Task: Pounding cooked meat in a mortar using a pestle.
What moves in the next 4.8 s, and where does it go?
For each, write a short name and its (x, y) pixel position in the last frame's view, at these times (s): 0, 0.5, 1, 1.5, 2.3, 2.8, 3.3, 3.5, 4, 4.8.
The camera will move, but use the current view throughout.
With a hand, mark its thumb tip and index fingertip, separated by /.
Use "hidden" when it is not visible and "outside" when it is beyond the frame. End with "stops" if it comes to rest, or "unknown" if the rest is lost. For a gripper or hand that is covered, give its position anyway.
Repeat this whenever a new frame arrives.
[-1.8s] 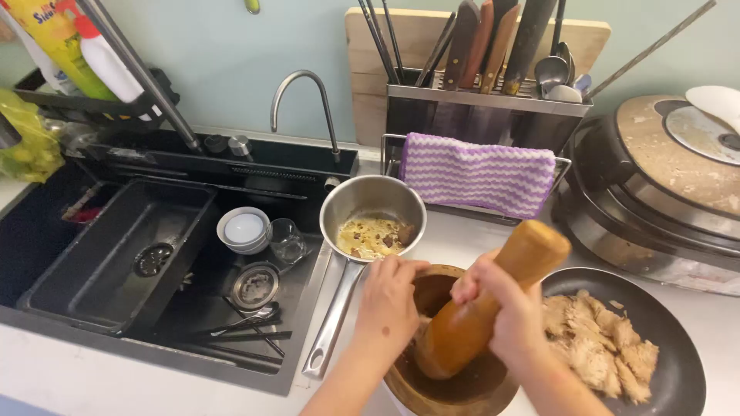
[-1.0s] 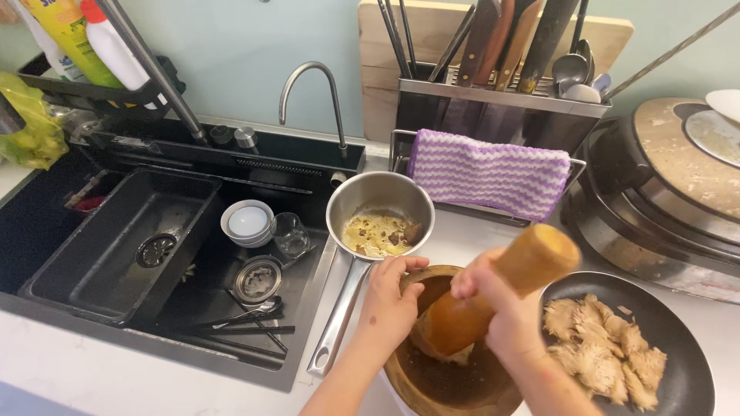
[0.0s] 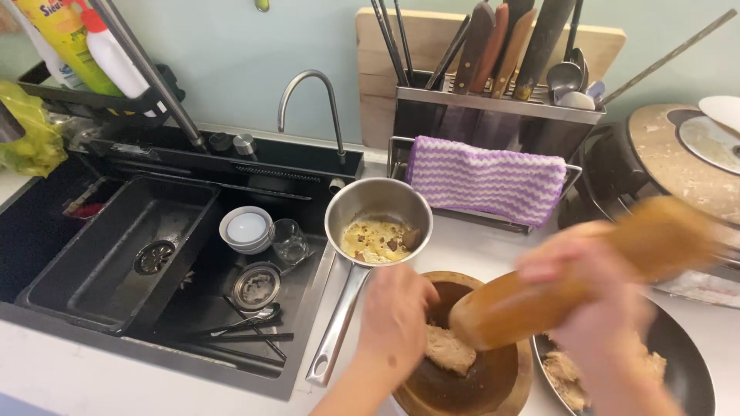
wooden pestle: (580, 275) (643, 286) (630, 275) (610, 252) (608, 230) (569, 246) (632, 264) (645, 277) (654, 260) (544, 259)
wooden mortar: (460, 349) (453, 349) (456, 346) (459, 341) (466, 324) (467, 326) (459, 330) (459, 330) (467, 326) (466, 327)
large piece of cooked meat: (447, 349) (475, 336) (450, 333) (450, 333) (450, 333) (450, 333) (465, 328) (469, 325) (452, 325) (452, 325)
left hand: (416, 303)/(427, 300) (460, 341)/(454, 340) (436, 291)/(441, 276) (417, 288)/(429, 272) (424, 271)/(436, 255) (426, 273)/(435, 257) (440, 328)/(442, 315) (461, 324)/(450, 307) (446, 273)/(455, 266) (414, 275)/(425, 263)
right hand: (583, 241)/(571, 255) (695, 253)/(667, 273) (716, 242)/(671, 265) (631, 219)/(611, 232) (630, 192)/(607, 219) (569, 217)/(562, 225) (634, 237)/(625, 260) (656, 250)/(640, 270) (720, 224)/(692, 250) (532, 228)/(530, 239)

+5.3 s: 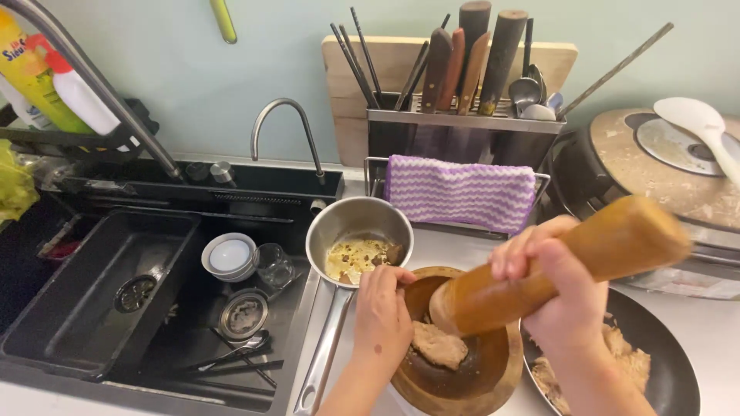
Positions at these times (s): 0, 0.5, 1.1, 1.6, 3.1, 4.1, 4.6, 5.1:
wooden pestle: (555, 268) (537, 264) (484, 300) (527, 289) (636, 384) (638, 379) (598, 318) (521, 306)
wooden mortar: (452, 342) (458, 344) (451, 344) (439, 353) (482, 393) (482, 393) (482, 393) (430, 370)
large piece of cooked meat: (438, 346) (438, 346) (438, 346) (435, 361) hidden hidden hidden hidden
left hand: (399, 294)/(406, 282) (401, 295)/(406, 281) (400, 294)/(410, 282) (419, 326)/(432, 315) (400, 298)/(402, 290) (419, 348)/(400, 330) (451, 371)/(446, 358) (404, 310)/(424, 299)
right hand: (546, 248)/(540, 252) (519, 243)/(514, 244) (459, 282)/(465, 281) (515, 264)/(511, 270) outside/(725, 373) (732, 355)/(720, 370) (676, 273)/(647, 294) (502, 285)/(506, 283)

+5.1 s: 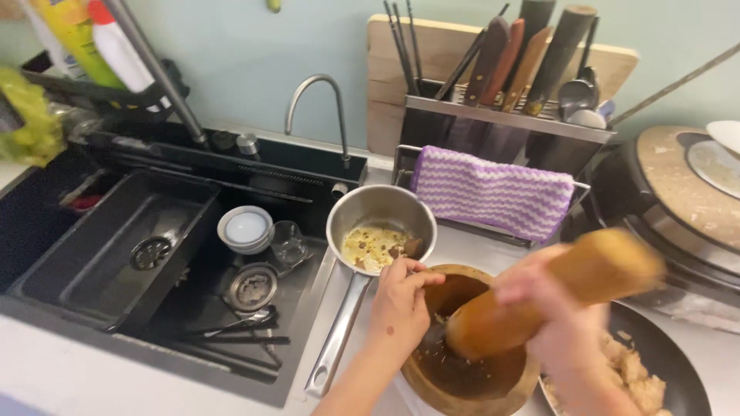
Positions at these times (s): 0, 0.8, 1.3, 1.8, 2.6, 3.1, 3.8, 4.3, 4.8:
wooden pestle: (549, 296) (526, 287) (523, 293) (540, 288) (538, 295) (581, 283) (589, 291) (538, 300) (654, 298)
wooden mortar: (468, 341) (464, 329) (463, 327) (468, 323) (468, 324) (471, 328) (474, 330) (471, 332) (463, 333)
left hand: (420, 290)/(442, 281) (417, 290)/(438, 276) (419, 288)/(440, 276) (420, 286)/(439, 275) (420, 286)/(439, 276) (421, 284)/(439, 275) (423, 286)/(440, 277) (427, 289)/(441, 278) (468, 349)/(466, 326)
right hand: (532, 272)/(535, 271) (590, 236)/(578, 251) (529, 255)/(526, 263) (539, 253)/(536, 267) (577, 258)/(574, 268) (579, 259)/(576, 262) (599, 270)/(592, 274) (511, 287)/(522, 283) (689, 270)/(672, 292)

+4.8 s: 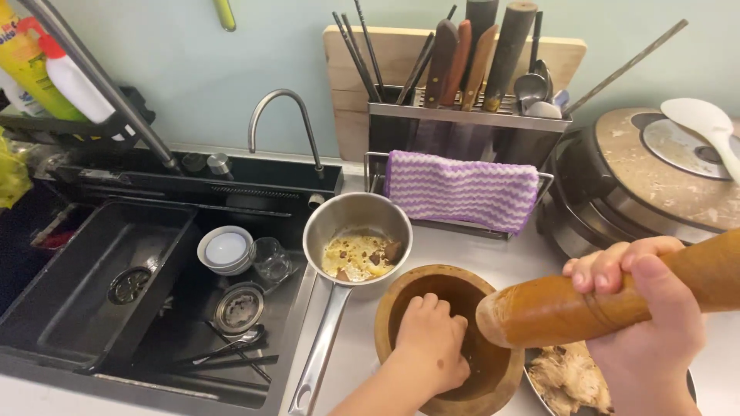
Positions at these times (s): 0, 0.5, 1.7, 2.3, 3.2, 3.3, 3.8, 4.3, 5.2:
wooden pestle: (619, 295) (618, 282) (562, 263) (578, 283) (599, 280) (610, 286) (616, 271) (549, 240) (555, 245)
small chunk of cooked meat: (447, 347) (447, 347) (447, 347) (447, 347) (453, 345) (453, 346) (440, 331) stops
left hand: (454, 356)/(451, 332) (426, 343)/(425, 327) (400, 305)/(413, 299) (398, 308)/(412, 299) (435, 334)/(438, 325) (438, 338)/(437, 329) (425, 310)/(428, 301) (397, 296)/(407, 290) (396, 299)/(407, 294)
right hand: (648, 265)/(635, 288) (672, 246)/(657, 268) (551, 238)/(548, 251) (647, 239)/(622, 266) (650, 248)/(637, 268) (647, 256)/(633, 280) (709, 225)/(681, 250) (545, 214)/(541, 228) (584, 202)/(564, 219)

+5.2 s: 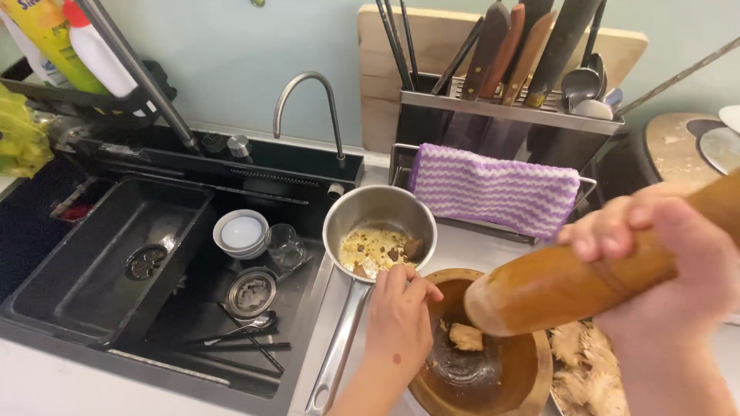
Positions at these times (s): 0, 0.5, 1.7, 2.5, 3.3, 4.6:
wooden pestle: (613, 260) (621, 254) (623, 265) (623, 260) (627, 274) (617, 275)
right hand: (652, 215)/(625, 232) (638, 221)/(621, 240) (697, 222)/(669, 251) (655, 222)/(638, 233) (664, 245)/(647, 265) (637, 240)/(623, 260)

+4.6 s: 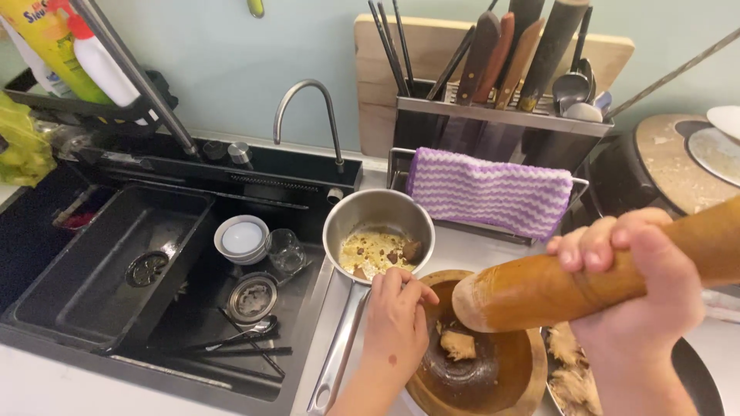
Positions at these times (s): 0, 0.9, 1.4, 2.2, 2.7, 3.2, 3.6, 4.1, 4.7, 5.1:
wooden pestle: (604, 272) (612, 285) (639, 284) (600, 293) (613, 249) (534, 232) (554, 221) (534, 235) (505, 294) (511, 271)
small chunk of cooked meat: (458, 344) (458, 344) (465, 351) (462, 335) (451, 328) (451, 328) (451, 328) (451, 328) (451, 328) hidden
left hand: (415, 305)/(426, 302) (414, 305)/(426, 302) (440, 348)/(445, 335) (438, 337)/(442, 333) (423, 294)/(421, 275) (418, 297)/(417, 284) stops
right hand: (622, 238)/(609, 257) (668, 249)/(645, 267) (657, 254)/(644, 275) (582, 267)/(584, 269) (588, 228)/(593, 242) (496, 208)/(501, 212) (513, 201)/(517, 206) (502, 211)/(506, 217) (485, 257)/(487, 260) (493, 236)/(496, 243)

